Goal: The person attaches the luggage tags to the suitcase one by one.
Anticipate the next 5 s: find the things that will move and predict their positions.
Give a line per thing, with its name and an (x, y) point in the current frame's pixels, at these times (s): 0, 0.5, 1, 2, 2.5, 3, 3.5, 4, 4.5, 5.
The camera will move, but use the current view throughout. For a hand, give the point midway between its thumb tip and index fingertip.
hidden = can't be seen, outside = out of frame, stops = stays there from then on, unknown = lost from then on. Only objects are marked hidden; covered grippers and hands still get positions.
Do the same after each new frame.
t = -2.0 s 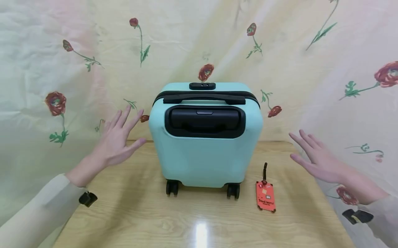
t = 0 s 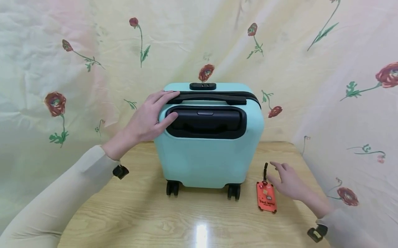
orange luggage tag with black strap: (266, 197) (264, 197) (262, 195) (290, 161) (309, 130) (299, 100) (257, 108) (247, 104) (232, 99) (221, 97)
left hand: (185, 104) (186, 105) (187, 106) (191, 104) (190, 105) (190, 104) (190, 104) (190, 104) (191, 103) (200, 89)
right hand: (275, 170) (268, 181) (265, 190) (290, 160) (306, 125) (295, 96) (258, 106) (249, 102) (236, 96) (228, 97)

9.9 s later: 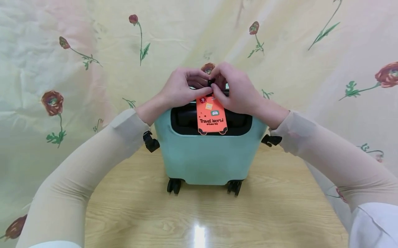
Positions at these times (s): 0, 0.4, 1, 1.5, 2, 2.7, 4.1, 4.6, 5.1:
right hand: (218, 81) (220, 80) (224, 78) (223, 80) (226, 79) (220, 78) (219, 88) stops

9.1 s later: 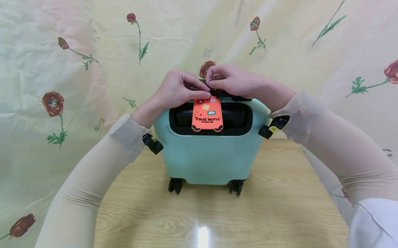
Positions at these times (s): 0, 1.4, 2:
right hand: (214, 84) (220, 78) (227, 73)

